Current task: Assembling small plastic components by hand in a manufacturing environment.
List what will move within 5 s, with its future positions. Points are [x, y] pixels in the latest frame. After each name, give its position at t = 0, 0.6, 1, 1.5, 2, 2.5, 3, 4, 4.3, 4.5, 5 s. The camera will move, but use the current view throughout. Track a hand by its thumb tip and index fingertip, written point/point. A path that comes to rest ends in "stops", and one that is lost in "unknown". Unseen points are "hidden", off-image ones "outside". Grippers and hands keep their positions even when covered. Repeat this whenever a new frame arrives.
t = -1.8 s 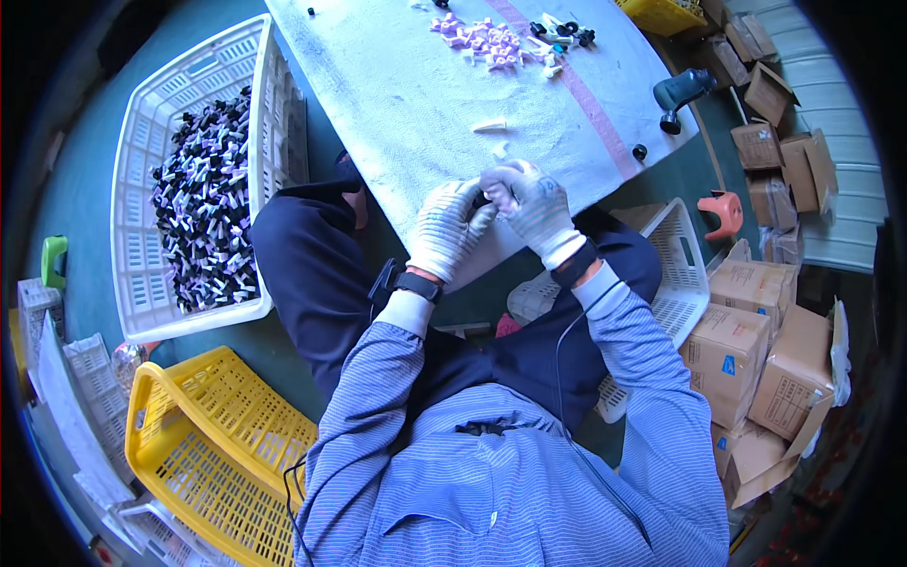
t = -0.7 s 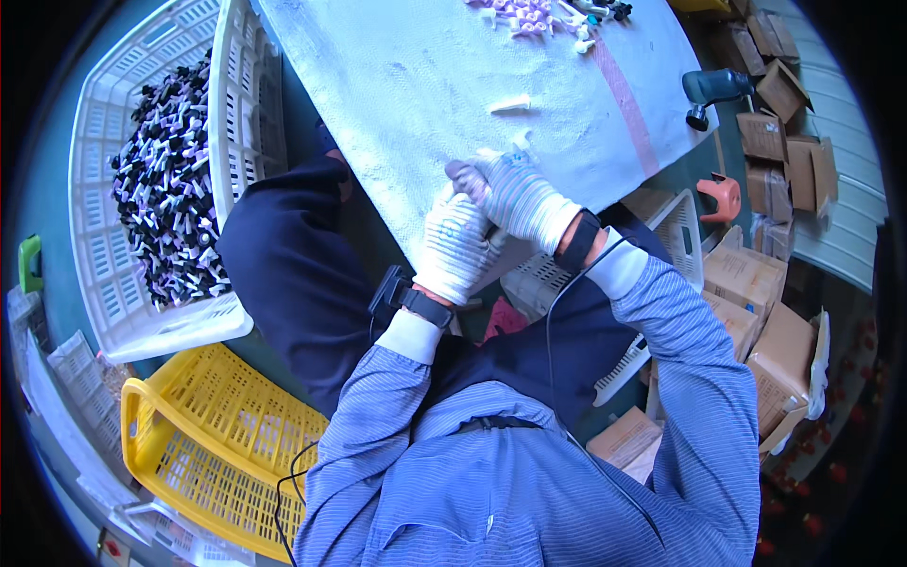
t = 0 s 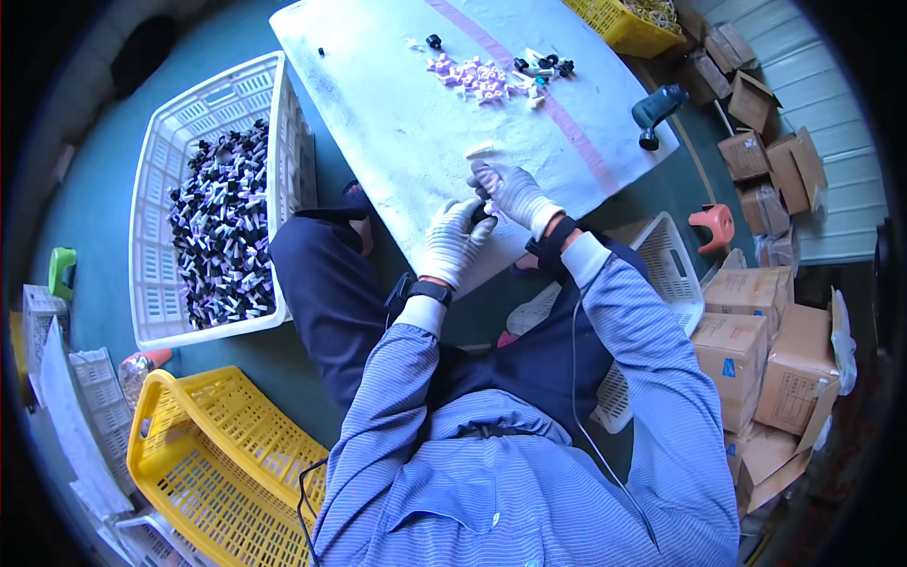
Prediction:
black pump collar with pink nozzle: [480, 214] [479, 217] [484, 220] [494, 220] [502, 230] [511, 242] [499, 242] [492, 238] [492, 236] [494, 243] [489, 281]
white tapered pump stem: hidden hidden [472, 231] [479, 229] [496, 237] [516, 256] [500, 253] [495, 263] [496, 256] [510, 263] hidden
left hand: [490, 223]/[481, 207] [488, 230]/[475, 211] [482, 234]/[472, 210] [484, 239]/[478, 225] [500, 248]/[491, 226] [512, 256]/[504, 232] [509, 252]/[505, 231] [487, 240]/[488, 230] [491, 241]/[484, 228] [504, 252]/[488, 227] [530, 283]/[530, 285]
right hand: [470, 172]/[473, 184] [494, 205]/[490, 203] [499, 201]/[493, 204] [511, 205]/[498, 210] [516, 220]/[502, 223] [516, 228]/[504, 231] [508, 230]/[499, 229] [501, 248]/[497, 236] [500, 257]/[493, 254] [501, 269]/[495, 265] [507, 308]/[512, 301]

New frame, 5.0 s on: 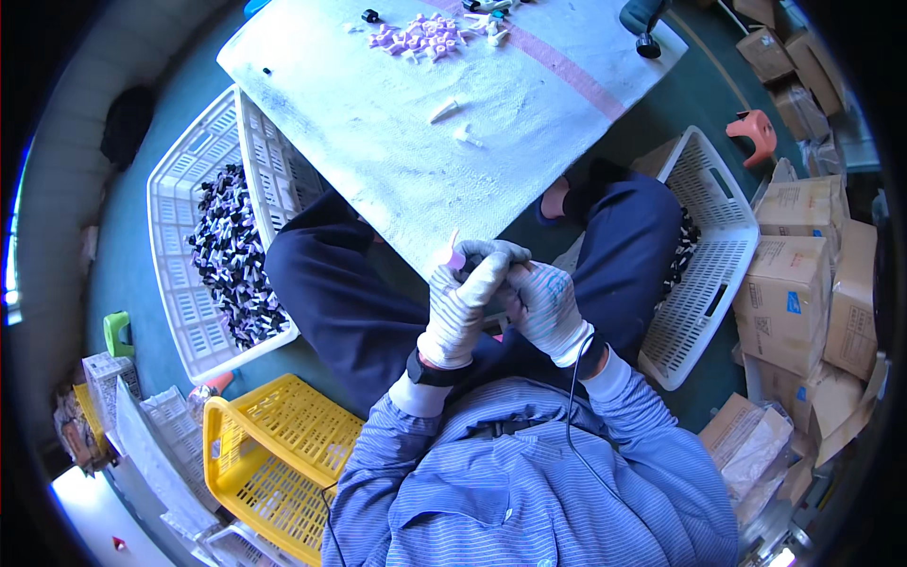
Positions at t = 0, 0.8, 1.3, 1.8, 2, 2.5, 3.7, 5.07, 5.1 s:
black pump collar with pink nozzle: [462, 261] [453, 270] [450, 267] [474, 274] [463, 282] [461, 288] [473, 311] [481, 328] [481, 329]
left hand: [503, 256]/[509, 256] [499, 257]/[508, 279] [495, 250]/[501, 257] [516, 291]/[495, 238] [483, 295]/[490, 245] [454, 286]/[470, 245] [458, 325]/[457, 301] [468, 352]/[461, 323] [467, 352]/[460, 322]
right hand: [493, 284]/[500, 274] [494, 299]/[486, 279] [481, 293]/[480, 283] [498, 303]/[484, 281] [492, 303]/[482, 288] [483, 301]/[479, 289] [477, 329]/[479, 283] [488, 338]/[484, 307] [488, 338]/[484, 306]

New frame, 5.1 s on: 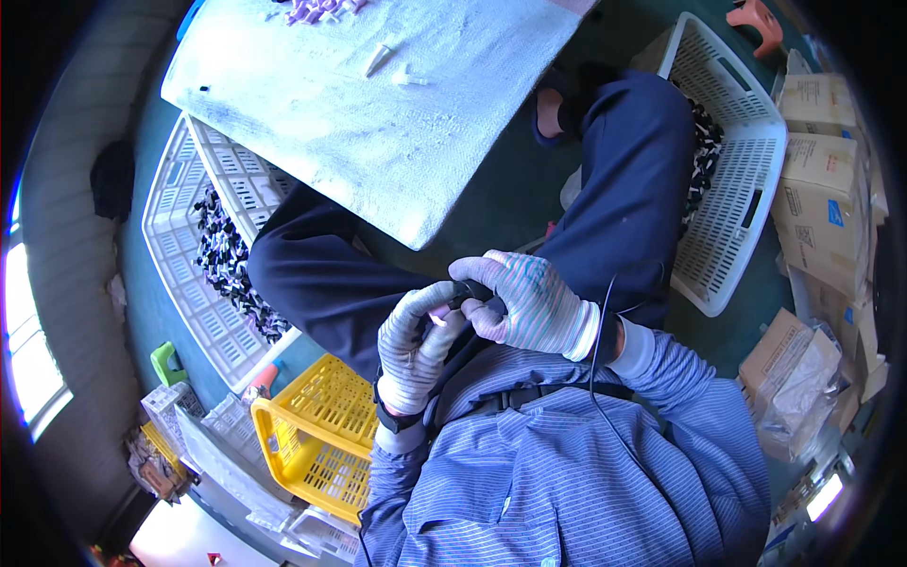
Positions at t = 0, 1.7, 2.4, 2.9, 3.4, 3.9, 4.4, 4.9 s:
black pump collar with pink nozzle: [468, 292] [451, 287] [425, 292] [422, 297] [435, 289] [443, 291] stops
white tapered pump stem: hidden [479, 283] [464, 282] [460, 293] [465, 288] [474, 286] stops
left hand: [459, 320]/[444, 288] [425, 302]/[419, 282] [399, 304]/[406, 275] [397, 308]/[415, 278] [412, 302]/[431, 277] [419, 301]/[435, 277] [432, 305]/[437, 283] [424, 306]/[433, 280]
right hand: [477, 302]/[464, 268] [474, 293]/[456, 254] [477, 288]/[459, 265] [470, 299]/[455, 276] [478, 293]/[456, 262] [483, 290]/[467, 262] [485, 297]/[475, 275] [495, 288]/[481, 268]

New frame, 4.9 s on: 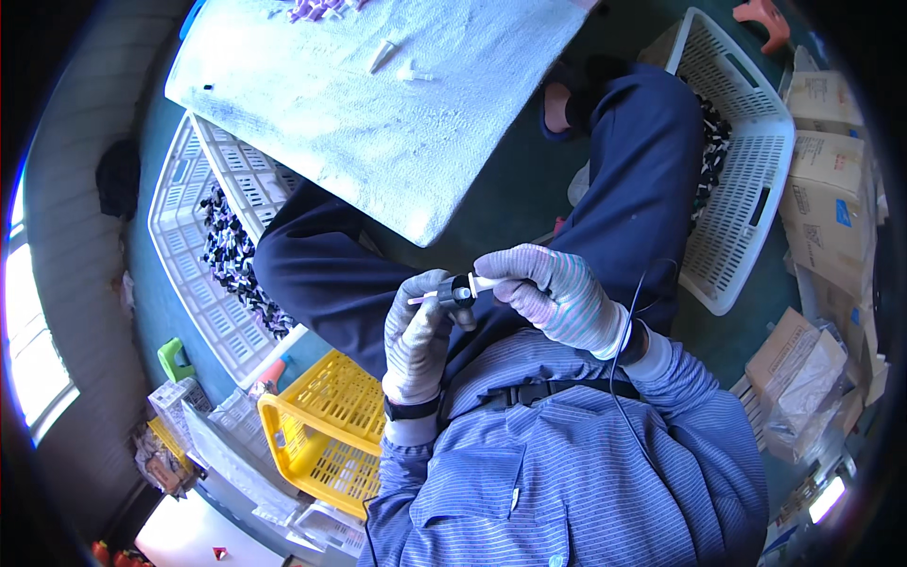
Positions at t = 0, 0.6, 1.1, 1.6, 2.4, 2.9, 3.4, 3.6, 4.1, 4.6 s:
black pump collar with pink nozzle: [453, 291] [460, 312] [464, 322] [481, 309] [483, 302] [456, 302] [466, 304] [473, 301] [477, 298] [482, 299]
white tapered pump stem: [483, 283] [488, 319] [477, 338] [501, 319] [509, 298] [484, 305] [491, 304] [495, 300] [498, 298] [503, 298]
left hand: [429, 304]/[439, 278] [441, 329]/[451, 285] [444, 332]/[447, 297] [455, 318]/[467, 285] [467, 313]/[462, 283] [442, 311]/[448, 283] [447, 310]/[455, 285] [447, 307]/[456, 285] stops
right hand: [501, 286]/[487, 265] [507, 327]/[494, 301] [500, 349]/[467, 323] [509, 325]/[493, 304] [505, 304]/[508, 306] [483, 316]/[479, 283] [493, 309]/[495, 296] [496, 305]/[497, 286] [501, 304]/[499, 284] [505, 298]/[501, 285]

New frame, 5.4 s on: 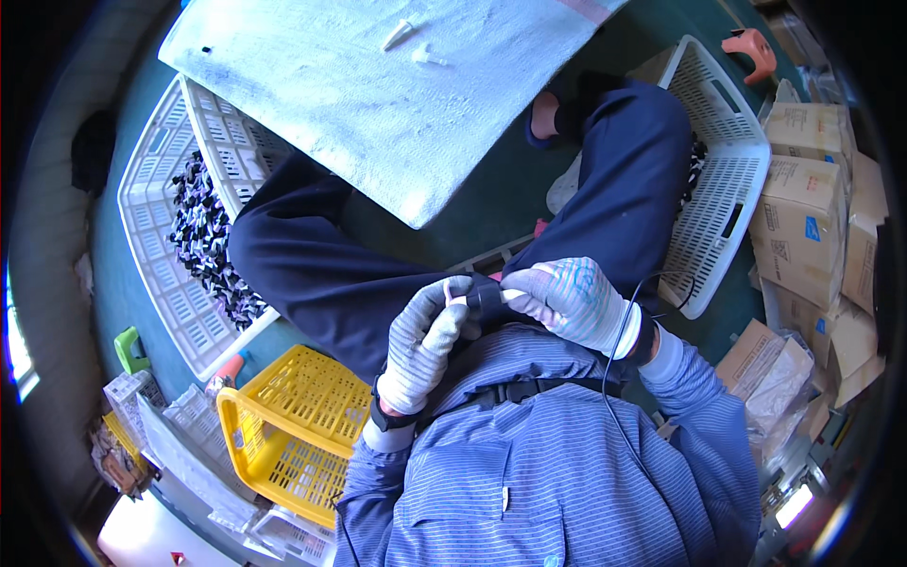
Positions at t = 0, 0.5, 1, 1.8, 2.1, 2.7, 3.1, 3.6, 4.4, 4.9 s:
black pump collar with pink nozzle: [483, 301] [496, 321] [496, 326] [500, 322] [495, 321] [499, 341] [498, 345] [492, 345] [487, 333] [487, 305]
white tapered pump stem: [512, 295] [518, 317] [516, 320] [517, 303] [514, 308] [524, 336] [525, 334] [519, 328] [513, 318] [526, 297]
left hand: [459, 304]/[465, 285] [471, 327]/[483, 314] [478, 337]/[482, 313] [483, 338]/[486, 310] [476, 337]/[483, 309] [484, 355]/[492, 326] [480, 356]/[490, 325] [477, 357]/[483, 329] [471, 347]/[474, 320] [463, 323]/[471, 297]
right hand: [512, 297]/[512, 278] [523, 324]/[516, 304] [525, 326]/[526, 323] [526, 318]/[523, 306] [527, 330]/[517, 315] [539, 349]/[546, 343] [540, 352]/[546, 342] [525, 347]/[533, 344] [516, 334]/[527, 333] [520, 305]/[520, 301]

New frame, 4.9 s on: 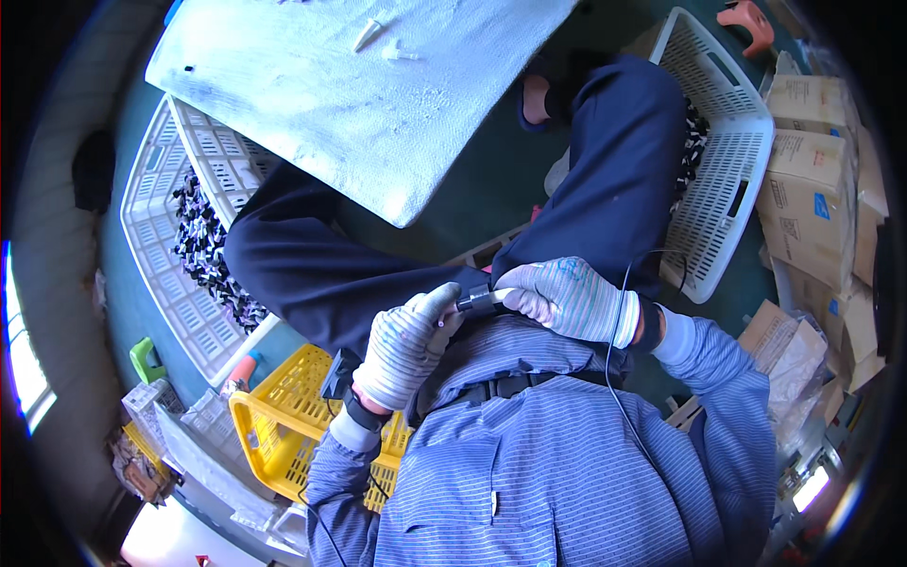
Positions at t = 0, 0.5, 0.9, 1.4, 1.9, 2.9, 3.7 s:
black pump collar with pink nozzle: [475, 301] [457, 287] [460, 290] [470, 284] [482, 288] [417, 188] [438, 106]
white tapered pump stem: [505, 293] [495, 292] [498, 292] [500, 288] [486, 294] [508, 88] outside
left hand: [452, 320]/[458, 293] [436, 306]/[436, 281] [450, 303]/[453, 273] [452, 301]/[459, 270] [464, 307]/[472, 269] [407, 206]/[416, 193] [423, 123]/[426, 117]
right hand: [507, 300]/[508, 295] [512, 300]/[497, 289] [519, 296]/[496, 280] [525, 287]/[498, 271] [523, 291]/[497, 275] [525, 118]/[511, 126] [448, 94]/[433, 78]

